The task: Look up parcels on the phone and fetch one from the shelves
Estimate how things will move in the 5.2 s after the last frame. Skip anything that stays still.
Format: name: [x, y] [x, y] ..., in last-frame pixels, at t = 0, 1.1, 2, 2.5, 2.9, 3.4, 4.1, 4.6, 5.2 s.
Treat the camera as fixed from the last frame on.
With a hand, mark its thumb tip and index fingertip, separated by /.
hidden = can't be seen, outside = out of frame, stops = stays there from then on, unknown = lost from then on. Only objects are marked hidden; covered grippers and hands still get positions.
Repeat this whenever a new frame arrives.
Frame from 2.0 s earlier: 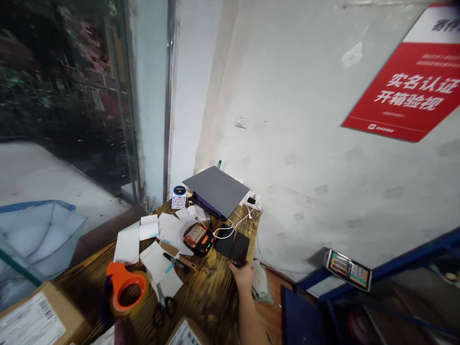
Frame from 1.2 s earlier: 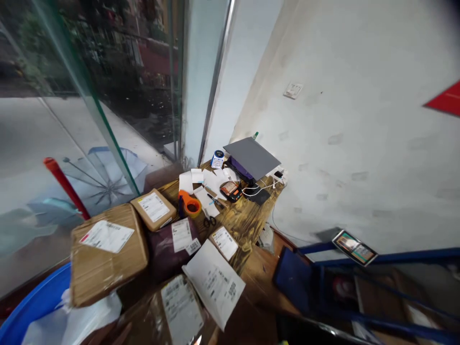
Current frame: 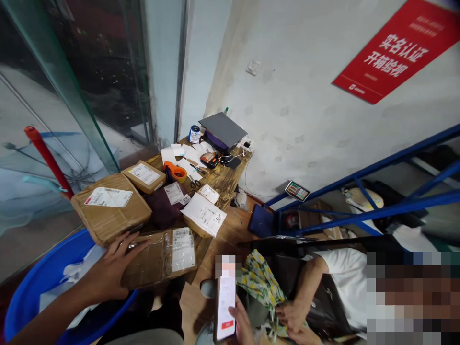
smartphone with lit screen: [226, 301] [221, 257] [215, 253] [213, 252] [212, 252] [211, 251] [212, 253] [211, 254] [212, 259]
left hand: [118, 283]/[146, 242] [176, 264]/[183, 250] [177, 264]/[190, 246] [177, 264]/[183, 241] [178, 263]/[185, 240] [176, 263]/[183, 243] [165, 266]/[175, 249] [165, 267]/[176, 249] [169, 267]/[180, 248]
right hand: [229, 303]/[224, 291] [230, 258]/[227, 246] [221, 256]/[221, 241] [218, 258]/[219, 240] [217, 258]/[217, 240] [210, 269]/[217, 240] [209, 270]/[216, 243] [209, 271]/[217, 242] [209, 274]/[218, 248]

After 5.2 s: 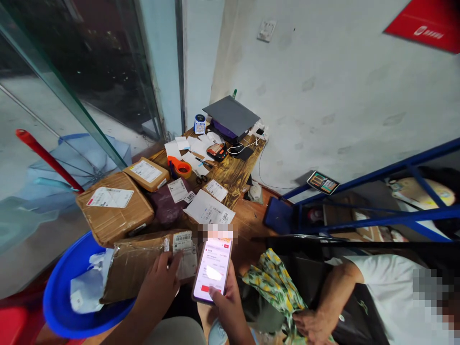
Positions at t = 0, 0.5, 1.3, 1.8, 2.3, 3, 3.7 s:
left hand: [168, 273]/[181, 252] [169, 274]/[185, 252] [168, 274]/[181, 254] [170, 273]/[186, 252] [172, 272]/[188, 252] [172, 268]/[183, 245] [164, 269]/[169, 259]
right hand: [208, 289]/[223, 255] [203, 296]/[219, 255] [205, 300]/[221, 254] [204, 302]/[220, 255] [203, 303]/[221, 255] [205, 304]/[221, 254] [210, 297]/[222, 257]

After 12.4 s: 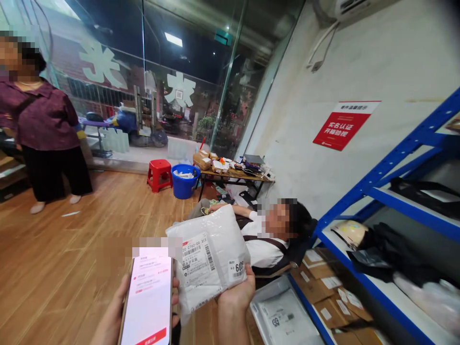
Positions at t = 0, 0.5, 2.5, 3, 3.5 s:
smartphone with lit screen: [149, 299] [168, 212] hidden [173, 146] [173, 145]
white plastic mailer parcel: [208, 255] [202, 206] hidden [206, 156] [205, 157]
left hand: [146, 284]/[164, 278] [167, 202]/[175, 207] unknown
right hand: [243, 262]/[234, 255] [223, 202]/[218, 199] unknown

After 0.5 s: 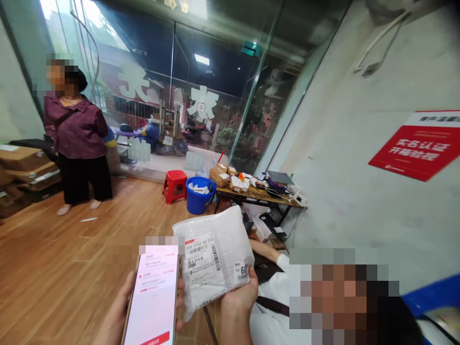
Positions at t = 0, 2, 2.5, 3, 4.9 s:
smartphone with lit screen: [153, 297] hidden [188, 160] [189, 159] [104, 173]
white plastic mailer parcel: [213, 257] hidden [224, 171] stops

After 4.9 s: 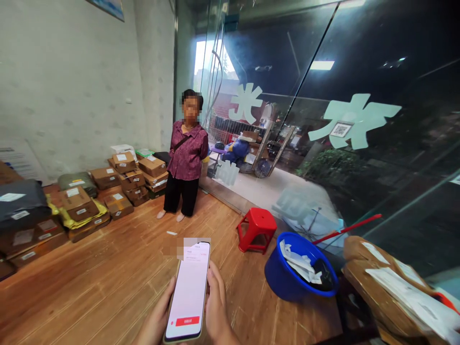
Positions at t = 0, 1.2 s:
smartphone with lit screen: [189, 290] [173, 285]
left hand: [183, 296]/[172, 275] [172, 279]/[176, 264]

